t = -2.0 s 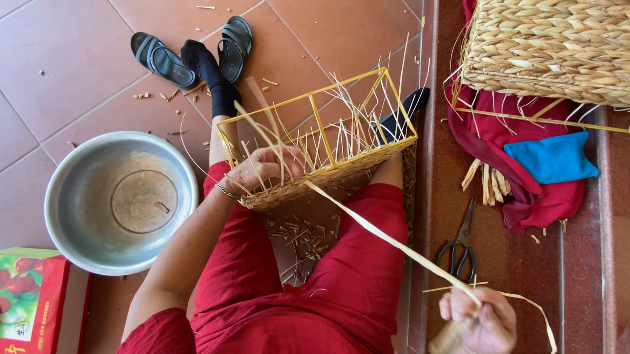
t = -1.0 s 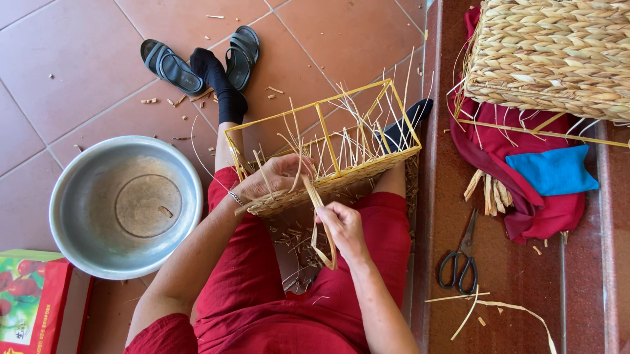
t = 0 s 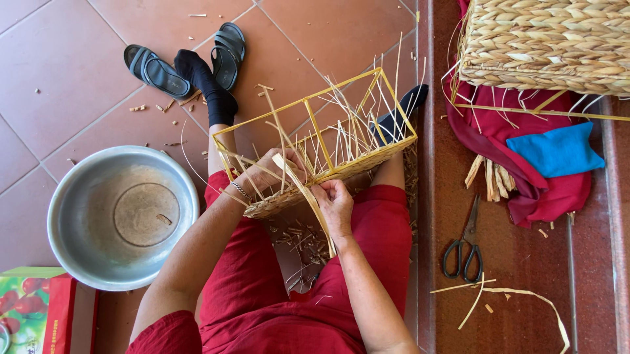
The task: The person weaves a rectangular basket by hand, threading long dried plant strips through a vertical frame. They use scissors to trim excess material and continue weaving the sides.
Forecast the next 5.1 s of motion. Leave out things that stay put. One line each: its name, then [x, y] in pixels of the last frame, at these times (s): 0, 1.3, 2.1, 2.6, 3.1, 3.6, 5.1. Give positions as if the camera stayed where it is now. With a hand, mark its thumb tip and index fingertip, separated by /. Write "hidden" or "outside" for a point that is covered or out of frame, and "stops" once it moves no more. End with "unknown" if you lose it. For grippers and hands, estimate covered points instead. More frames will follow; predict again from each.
long dried plant strip: [315, 206] [291, 221] [387, 235] [383, 233] [390, 242] [392, 253] [368, 263]
left hand: [304, 179]/[303, 169] [310, 173]/[315, 172] [301, 185]/[308, 182] [298, 191]/[310, 186] [307, 198]/[312, 187] [310, 183]/[305, 184] [319, 270]/[323, 265]
right hand: [315, 186]/[320, 188] [310, 189]/[316, 189] [455, 281]/[459, 283] [452, 260]/[460, 252] [347, 217]/[354, 218] [356, 234]/[359, 234] [429, 327]/[423, 321]

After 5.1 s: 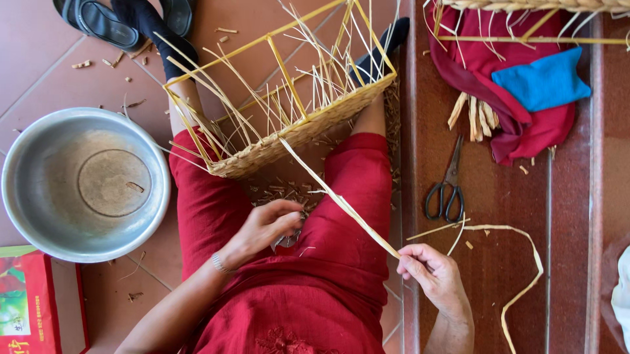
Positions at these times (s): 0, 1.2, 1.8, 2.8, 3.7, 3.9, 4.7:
long dried plant strip: [345, 205] [343, 194] [340, 199] [360, 179] [358, 182] [355, 185] [354, 192]
black-handled scissors: [448, 184] [448, 184] [448, 184] [451, 173] [417, 262] [416, 261] [403, 255]
left hand: [292, 214]/[298, 209] [324, 181]/[330, 184] [357, 211]/[364, 213] [373, 192]/[377, 184] [367, 196]/[366, 184] [367, 197]/[364, 188] [364, 195]/[359, 192]
right hand: [405, 258]/[399, 254] [413, 217]/[412, 206] [384, 227]/[385, 220] [442, 190]/[462, 182] [421, 285]/[424, 253] [419, 284]/[422, 251] [404, 277]/[412, 242]

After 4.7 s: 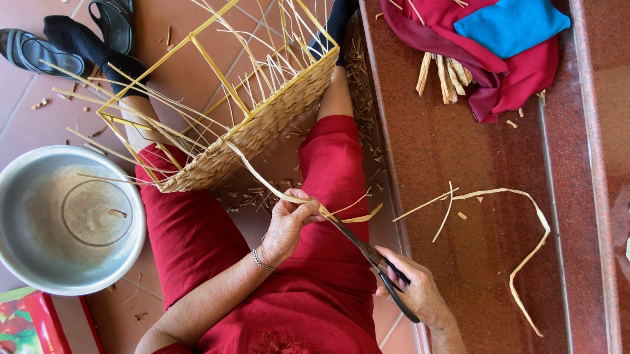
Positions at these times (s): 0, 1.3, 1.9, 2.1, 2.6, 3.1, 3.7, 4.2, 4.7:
partly woven basket with yellow frame: [223, 99] [223, 99] [223, 99] [223, 99] [223, 99] [213, 84] [208, 77] [207, 77] [216, 80]
long dried plant strip: [300, 201] [297, 203] [306, 208] [311, 204] [306, 195] [311, 218] [254, 190] [240, 180] [194, 181]
black-handled scissors: [377, 260] [396, 213] [430, 159] [429, 154] stops
left hand: [313, 202]/[307, 199] [315, 207]/[312, 202] [339, 232]/[350, 235] [348, 234]/[361, 237] [294, 236]/[303, 222] [105, 141]/[123, 138] [185, 115]/[190, 113] [194, 122]/[191, 110] [208, 123]/[209, 120]
right hand: [372, 291]/[380, 246] [386, 229]/[405, 206] [423, 176]/[439, 156] [387, 187]/[387, 174] [371, 243]/[359, 232] [370, 207]/[358, 208] [237, 151]/[251, 172] [215, 113]/[218, 142] [222, 133]/[228, 133]

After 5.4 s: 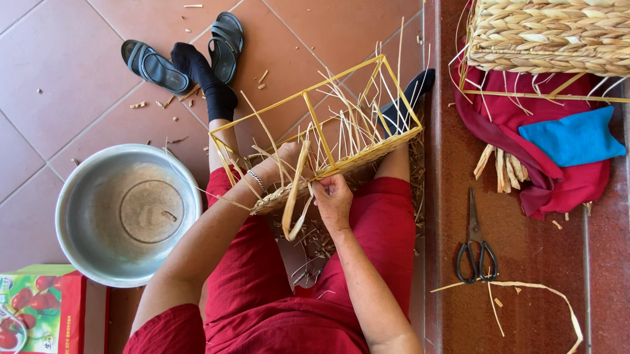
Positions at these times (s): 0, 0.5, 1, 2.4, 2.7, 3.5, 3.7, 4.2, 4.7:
long dried plant strip: [289, 211] [271, 211] [369, 220] [392, 230] [393, 233] [416, 250] [476, 271] [349, 233] [321, 204]
left hand: [317, 162]/[315, 157] [314, 170]/[314, 169] [309, 175]/[314, 172] [321, 173]/[319, 172] [328, 172]/[327, 169] [318, 177]/[322, 170] [319, 174]/[325, 166] [306, 164]/[301, 155] [306, 162]/[307, 157]
right hand: [313, 182]/[320, 183] [318, 186]/[323, 188] [419, 262]/[427, 267] [397, 236]/[398, 231] [403, 241]/[405, 240] [502, 308]/[490, 297] [522, 334]/[533, 305] [358, 237]/[358, 248] [323, 178]/[323, 181]

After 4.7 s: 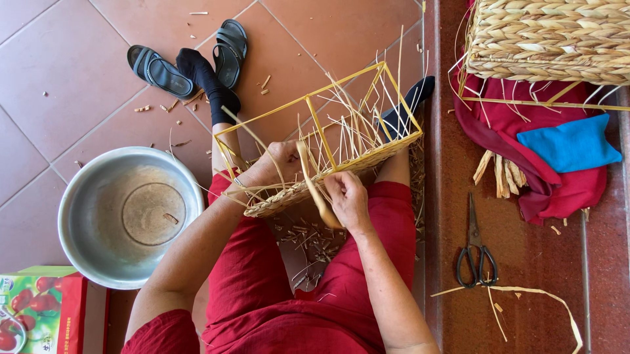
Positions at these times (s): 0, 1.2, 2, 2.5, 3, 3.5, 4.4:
long dried plant strip: [323, 206] [324, 206] [321, 205] [381, 219] [398, 226] [389, 227] [397, 229]
left hand: [308, 165]/[309, 160] [317, 177]/[313, 170] [312, 174]/[316, 171] [314, 175]/[320, 174] [319, 176]/[320, 178] [327, 172]/[327, 174] [323, 173]/[322, 176]
right hand: [325, 181]/[324, 184] [320, 184]/[327, 184] [331, 193]/[335, 194] [440, 255]/[445, 259] [475, 264]/[481, 272] [422, 230]/[427, 222] [351, 201]/[357, 202]

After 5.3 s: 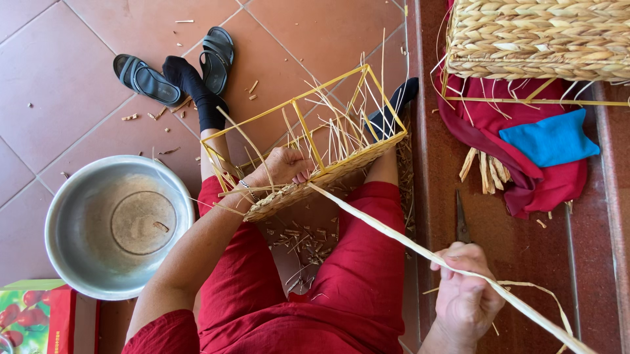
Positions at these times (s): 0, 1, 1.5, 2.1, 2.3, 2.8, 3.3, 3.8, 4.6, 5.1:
long dried plant strip: [428, 255] [350, 215] [309, 202] [286, 195] [287, 193] [303, 192] [285, 211] [358, 196] [365, 208] [353, 199]
left hand: [311, 164]/[311, 171] [286, 165]/[291, 156] [285, 166]/[289, 157] [304, 159]/[303, 155] [307, 154]/[306, 151] [314, 156]/[311, 154] [316, 167]/[316, 167] [308, 169]/[315, 168] [290, 178]/[304, 170] [264, 166]/[271, 164]
right hand: [478, 286]/[450, 265] [359, 223]/[353, 223] [295, 178]/[293, 185] [316, 175]/[322, 176] [315, 172]/[322, 174] [317, 173]/[324, 174] [320, 177]/[324, 178] [415, 225]/[415, 223] [435, 242]/[437, 239] [481, 259]/[484, 258]

